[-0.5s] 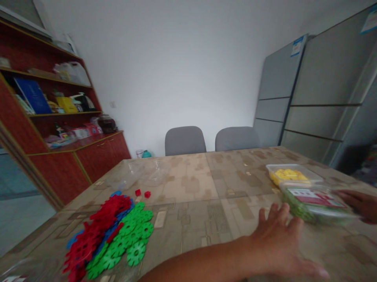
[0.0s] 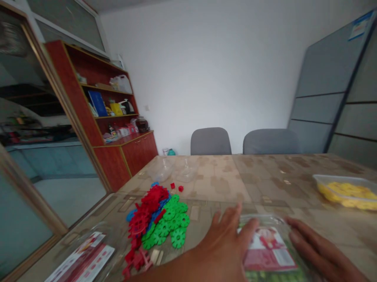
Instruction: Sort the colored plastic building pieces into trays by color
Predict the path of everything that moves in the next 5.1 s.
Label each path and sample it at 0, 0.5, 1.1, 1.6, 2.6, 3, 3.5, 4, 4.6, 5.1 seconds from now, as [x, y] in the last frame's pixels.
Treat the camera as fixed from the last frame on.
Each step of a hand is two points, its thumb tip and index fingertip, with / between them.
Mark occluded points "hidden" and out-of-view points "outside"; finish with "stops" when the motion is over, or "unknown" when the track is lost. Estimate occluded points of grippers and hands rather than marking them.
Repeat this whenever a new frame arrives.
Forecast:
clear plastic tray for lime pieces: [266, 255] outside outside outside outside [201, 277] [201, 275] [197, 277] [202, 273] [201, 267]
clear lid with red and white label: [266, 248] [209, 276] [201, 278] [199, 281] [199, 279] [197, 271] [194, 263] [179, 247] [79, 273] [78, 261]
bunch of lime green square pieces: [268, 270] [238, 280] outside outside outside outside outside [198, 281] [201, 275] [201, 268]
left hand: outside/[258, 220] outside/[205, 238] [175, 260]/[185, 245] [174, 255]/[177, 249] [175, 245]/[177, 254] [180, 238]/[176, 250] [181, 228]/[184, 232] [154, 216]/[161, 209] [53, 278]/[73, 259] unknown

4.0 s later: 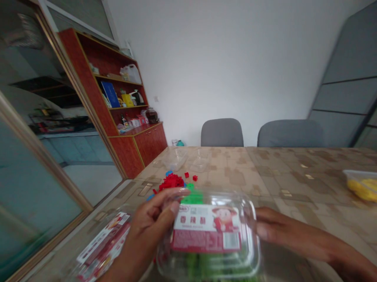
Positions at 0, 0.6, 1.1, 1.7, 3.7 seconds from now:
clear plastic tray for lime pieces: [223, 260] [221, 257] [219, 251] [191, 231] [194, 157]
clear lid with red and white label: [207, 233] [112, 245] stops
bunch of lime green square pieces: [221, 264] [219, 258] [217, 252] [190, 230] [183, 213]
left hand: [180, 202]/[183, 195] [92, 247]/[106, 233] unknown
right hand: [252, 228]/[243, 239] [234, 227]/[247, 241] [229, 219]/[239, 236] [217, 206]/[213, 217] [206, 186]/[201, 186]

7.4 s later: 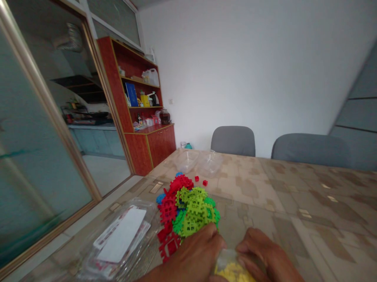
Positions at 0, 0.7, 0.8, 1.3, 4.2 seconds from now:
translucent rectangular tub: [234, 269] [232, 274] [231, 273] [231, 274] [255, 268]
plain translucent tub lid: [234, 266] [232, 268] [231, 268] [231, 269] [139, 193]
bunch of yellow flower pieces: [234, 274] [232, 279] [231, 279] [229, 280] [252, 273]
left hand: outside/[224, 256] [215, 267]/[217, 258] [215, 266]/[217, 257] [215, 261]/[218, 257] [130, 193]/[139, 187]
right hand: [241, 256]/[242, 265] [241, 261]/[237, 262] [239, 259]/[236, 262] [237, 261]/[237, 264] [256, 236]/[249, 238]

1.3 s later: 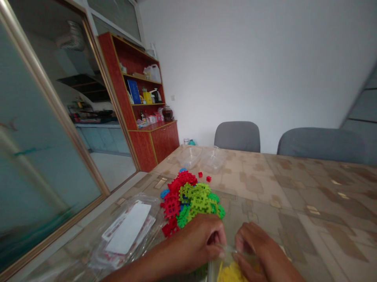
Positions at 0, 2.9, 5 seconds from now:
translucent rectangular tub: [236, 268] [260, 263] hidden
plain translucent tub lid: [236, 264] [143, 189] [152, 185]
bunch of lime green square pieces: [199, 203] [199, 203] [217, 225]
bunch of yellow flower pieces: [233, 274] [256, 269] hidden
pile of red, blue and green pieces: [181, 198] [181, 198] [195, 200]
left hand: [219, 255]/[222, 252] [134, 189]/[143, 183] [197, 279]/[196, 213]
right hand: [241, 256]/[241, 259] [261, 232]/[253, 233] unknown

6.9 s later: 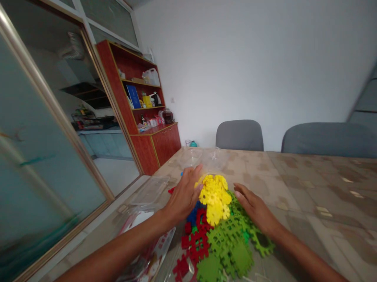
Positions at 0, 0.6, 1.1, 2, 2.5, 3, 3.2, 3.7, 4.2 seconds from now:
clear lid with red and white label: [137, 229] [137, 229] [137, 229] [137, 229] [130, 236] [104, 242] [95, 252] stops
clear lid with red and white label: [158, 253] [158, 253] [158, 253] [158, 253] [154, 252] [135, 261] [134, 253] stops
translucent rectangular tub: [213, 186] [190, 167] [174, 163] [253, 166] stops
bunch of yellow flower pieces: [214, 198] [221, 217] [226, 218] [228, 214] [225, 220] [240, 230] [240, 229] [241, 222] [256, 235]
pile of red, blue and green pieces: [197, 227] [197, 227] [197, 227] [194, 213] [187, 219] [190, 217] [189, 215] [199, 207] [220, 216]
left hand: [200, 184]/[202, 166] [173, 166]/[173, 152] [162, 162]/[162, 157] [214, 192]/[213, 178] [157, 271]/[173, 229] [146, 262]/[162, 239] [167, 220]/[176, 200] [200, 183]/[199, 179] [239, 214]/[235, 203]
right hand: [235, 193]/[231, 186] [230, 197]/[225, 187] [212, 218]/[207, 203] [265, 179]/[263, 177] [204, 203]/[200, 195] [208, 235]/[201, 216] [213, 222]/[207, 210] [220, 200]/[217, 191] [250, 217]/[243, 209]

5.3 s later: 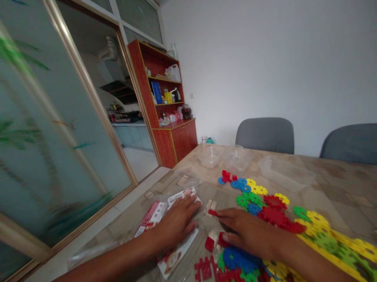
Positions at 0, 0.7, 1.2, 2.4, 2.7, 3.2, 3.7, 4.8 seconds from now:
clear lid with red and white label: [181, 201] [187, 188] stops
clear lid with red and white label: [178, 250] [175, 237] [171, 216] [174, 218] stops
clear lid with red and white label: [150, 220] [150, 220] [156, 213] [157, 217] stops
bunch of lime green square pieces: [333, 247] [333, 247] [333, 247] outside outside outside hidden hidden
bunch of yellow flower pieces: [318, 239] [318, 239] [318, 239] outside outside outside outside outside
pile of red, blue and green pieces: [256, 223] [264, 222] [268, 219] [280, 255] [272, 242] outside [281, 279] [277, 247]
left hand: [193, 225]/[201, 204] [179, 280]/[190, 239] [177, 235]/[183, 219] [295, 212]/[301, 219] [275, 194]/[275, 191] [325, 259]/[329, 255] outside outside/[285, 248]
right hand: [222, 240]/[213, 220] [226, 276]/[211, 248] outside/[234, 252] [353, 240]/[323, 223] [309, 203]/[290, 196] outside/[320, 247] unknown

